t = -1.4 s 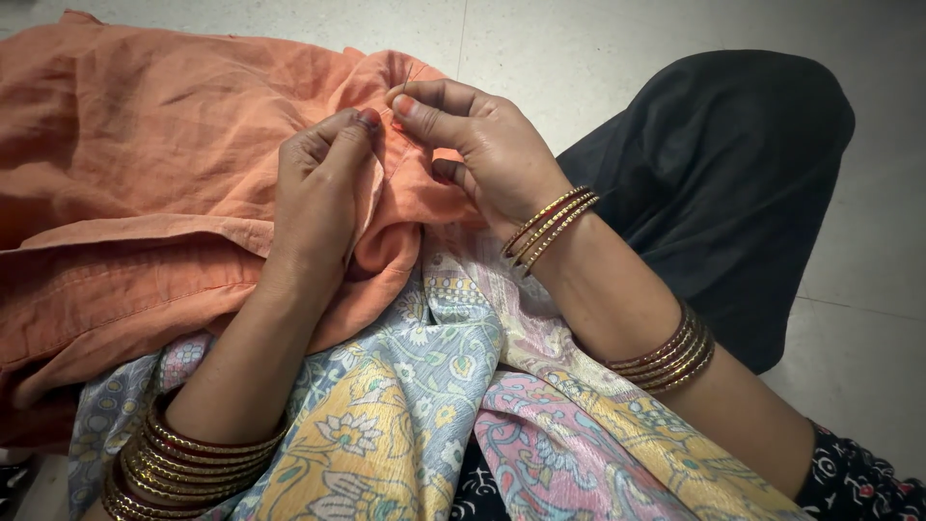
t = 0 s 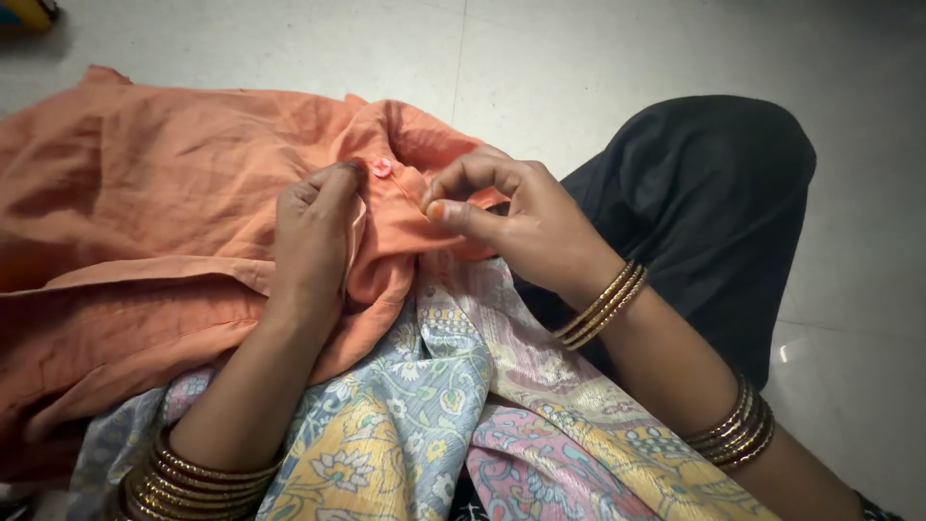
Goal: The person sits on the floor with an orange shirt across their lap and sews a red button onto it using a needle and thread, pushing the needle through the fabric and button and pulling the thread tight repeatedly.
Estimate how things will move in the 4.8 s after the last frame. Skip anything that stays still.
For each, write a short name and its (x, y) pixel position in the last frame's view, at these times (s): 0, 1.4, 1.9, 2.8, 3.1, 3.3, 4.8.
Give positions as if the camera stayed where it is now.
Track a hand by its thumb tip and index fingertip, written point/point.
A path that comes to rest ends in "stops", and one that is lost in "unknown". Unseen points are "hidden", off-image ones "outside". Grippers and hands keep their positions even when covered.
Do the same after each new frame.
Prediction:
orange shirt: (210, 232) (208, 221) (232, 251) (223, 236) (210, 226) (210, 225) (228, 226)
sewing needle with thread: (422, 200) (456, 166) (461, 200) (472, 246) (531, 217) (550, 195) (429, 180)
small red button: (382, 169) hidden hidden hidden hidden (355, 162) (431, 198)
left hand: (355, 158)/(364, 197) (410, 184)/(419, 205) (408, 198)/(412, 215) (383, 184)/(385, 206) (352, 159)/(352, 188) (343, 163)/(344, 189) (415, 204)/(425, 211)
right hand: (436, 213)/(434, 208) (464, 182)/(458, 187) (472, 213)/(464, 217) (484, 251)/(480, 258) (536, 225)/(535, 232) (563, 202)/(559, 207) (437, 173)/(427, 171)

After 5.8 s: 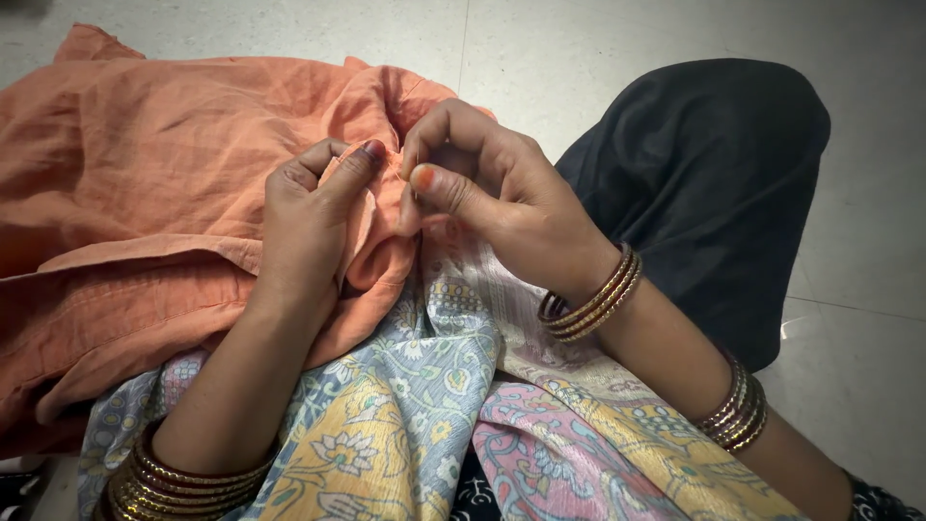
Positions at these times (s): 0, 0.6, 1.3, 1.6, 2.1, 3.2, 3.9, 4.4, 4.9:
sewing needle with thread: (407, 171) (434, 182) (433, 185) (434, 185) (433, 184) (433, 185) (448, 188) (452, 186) (462, 184)
small red button: (386, 154) (375, 144) (377, 143) (378, 142) (379, 142) (407, 159) (411, 171) (412, 173) (427, 189)
left hand: (371, 150)/(381, 166) (363, 145)/(377, 159) (364, 144)/(380, 157) (367, 142)/(382, 157) (370, 143)/(386, 152) (393, 166)/(407, 163) (406, 178)/(416, 180) (406, 181)/(415, 186) (426, 190)/(432, 196)
right hand: (418, 179)/(404, 172) (449, 187)/(445, 188) (446, 187)/(441, 191) (444, 188)/(442, 194) (446, 188)/(440, 194) (449, 191)/(444, 195) (459, 190)/(452, 189) (464, 190)/(458, 196) (476, 182)/(468, 187)

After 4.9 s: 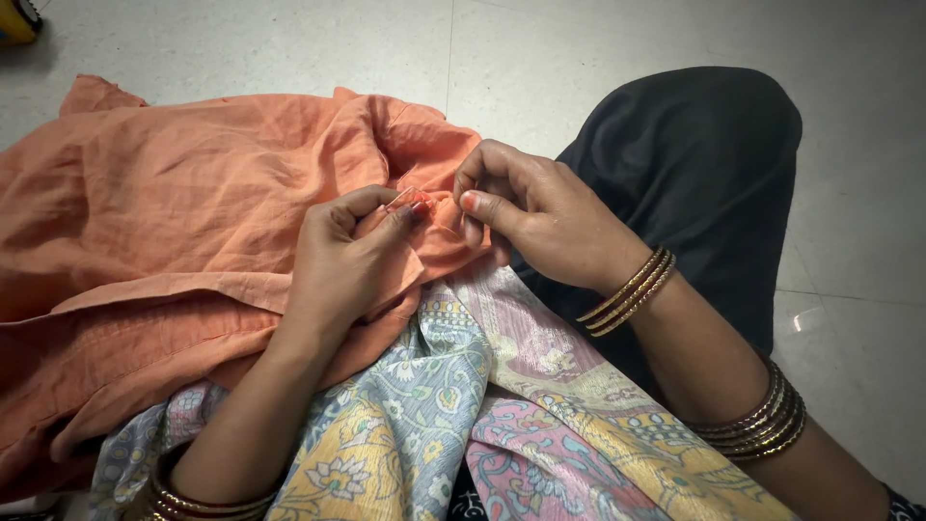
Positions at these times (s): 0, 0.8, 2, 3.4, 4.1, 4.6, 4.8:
orange shirt: (220, 239) (230, 231) (218, 216) (226, 227) stops
sewing needle with thread: (456, 198) (525, 161) (677, 61) (570, 60) (551, 97) (588, 61) (572, 57)
small red button: (422, 204) (447, 171) (361, 121) hidden (441, 160) hidden hidden
left hand: (421, 205)/(428, 211) (443, 173)/(451, 182) (351, 126)/(364, 142) (534, 115)/(556, 147) (371, 106)/(389, 155) (386, 148)/(396, 181) (382, 147)/(392, 179)
right hand: (469, 196)/(461, 201) (532, 173)/(525, 181) (690, 67)/(674, 70) (577, 68)/(561, 71) (556, 99)/(543, 106) (608, 55)/(575, 67) (575, 74)/(558, 90)

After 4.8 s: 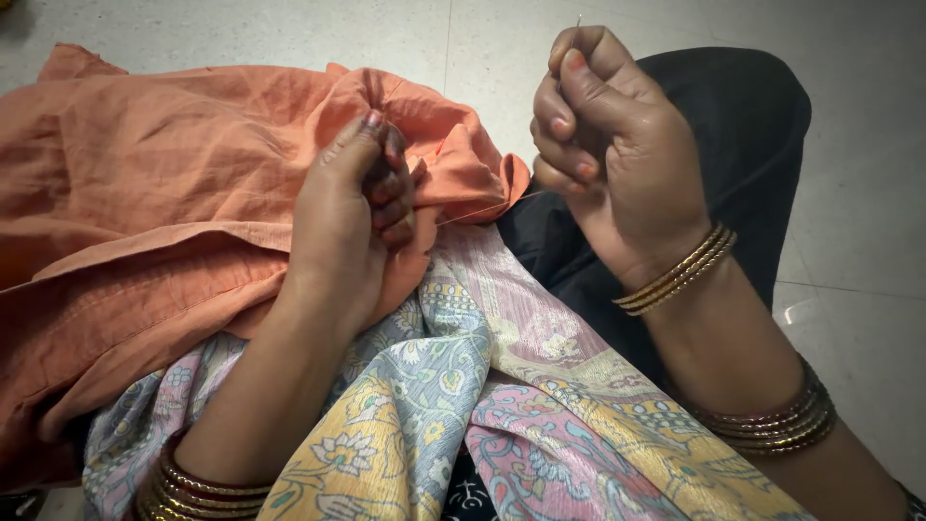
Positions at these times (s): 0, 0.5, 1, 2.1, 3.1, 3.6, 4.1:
sewing needle with thread: (576, 35) (620, 23) (632, 19) hidden (437, 176) stops
left hand: (378, 127)/(388, 159) (365, 106)/(385, 146) (337, 98)/(341, 85) (405, 192)/(381, 199) (407, 191)/(420, 205) (414, 196)/(421, 201) (437, 212)/(432, 229)
right hand: (578, 53)/(561, 68) (629, 25)/(610, 51) (645, 24)/(627, 50) outside (447, 173)/(440, 173) stops

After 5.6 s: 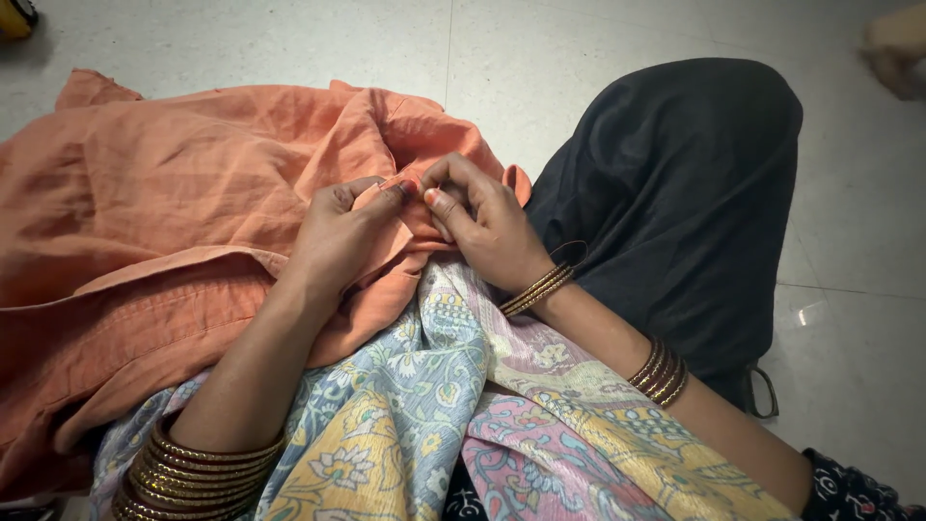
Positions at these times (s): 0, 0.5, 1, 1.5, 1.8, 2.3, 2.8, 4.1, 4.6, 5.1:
sewing needle with thread: (422, 192) (417, 191) (418, 194) (416, 194) (418, 194) (421, 196) (422, 194) (420, 201) (424, 192) (470, 170)
small red button: (412, 187) (404, 177) (408, 174) (408, 176) (404, 174) (403, 177) (410, 178) (413, 188) (412, 180) (463, 142)
left hand: (403, 185)/(418, 197) (390, 181)/(406, 186) (394, 176)/(409, 184) (393, 174)/(404, 186) (384, 173)/(398, 186) (393, 175)/(404, 185) (393, 176)/(404, 187) (396, 183)/(413, 194) (403, 180)/(416, 187) (460, 143)/(460, 157)
right hand: (430, 192)/(423, 195) (428, 198)/(427, 202) (425, 204)/(426, 207) (427, 204)/(428, 207) (428, 202)/(427, 207) (433, 203)/(430, 206) (430, 202)/(431, 207) (433, 203)/(429, 202) (439, 196)/(433, 199) (479, 170)/(480, 171)

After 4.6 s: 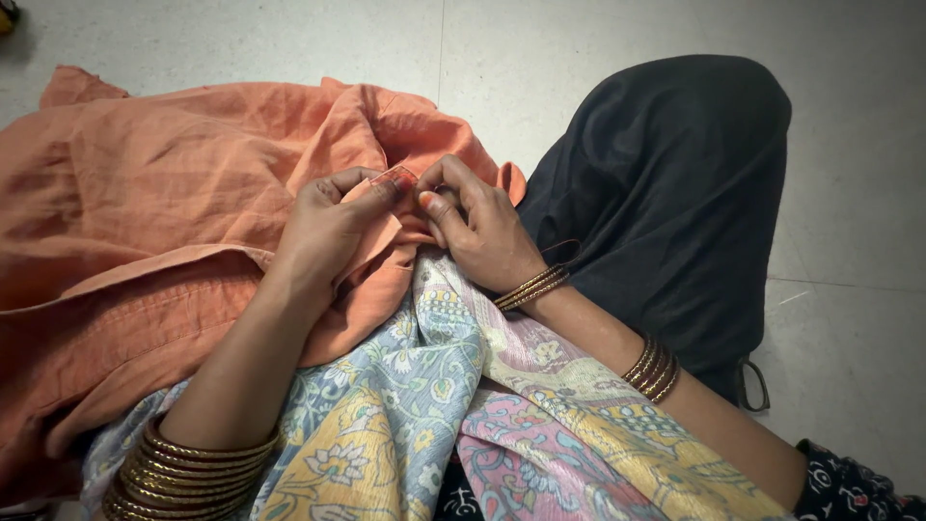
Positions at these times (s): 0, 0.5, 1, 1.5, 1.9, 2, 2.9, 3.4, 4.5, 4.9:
sewing needle with thread: (415, 192) (461, 170) (444, 176) (441, 179) (438, 180) (437, 180) (431, 182) (431, 189) (441, 176) (440, 173)
small red button: (404, 181) (454, 142) (432, 163) (434, 168) (427, 169) (427, 170) (429, 169) (424, 176) (435, 176) (432, 176)
left hand: (394, 181)/(407, 188) (451, 144)/(451, 158) (426, 164)/(428, 163) (422, 162)/(430, 174) (416, 163)/(432, 176) (416, 164)/(430, 177) (413, 166)/(423, 153) (414, 169)/(423, 155) (420, 172)/(439, 169) (420, 174)/(439, 169)
right hand: (430, 196)/(425, 200) (471, 170)/(471, 171) (453, 182)/(452, 186) (448, 185)/(447, 189) (443, 184)/(440, 187) (442, 185)/(441, 189) (438, 183)/(438, 189) (437, 184)/(442, 189) (442, 179)/(451, 179) (444, 176)/(452, 174)

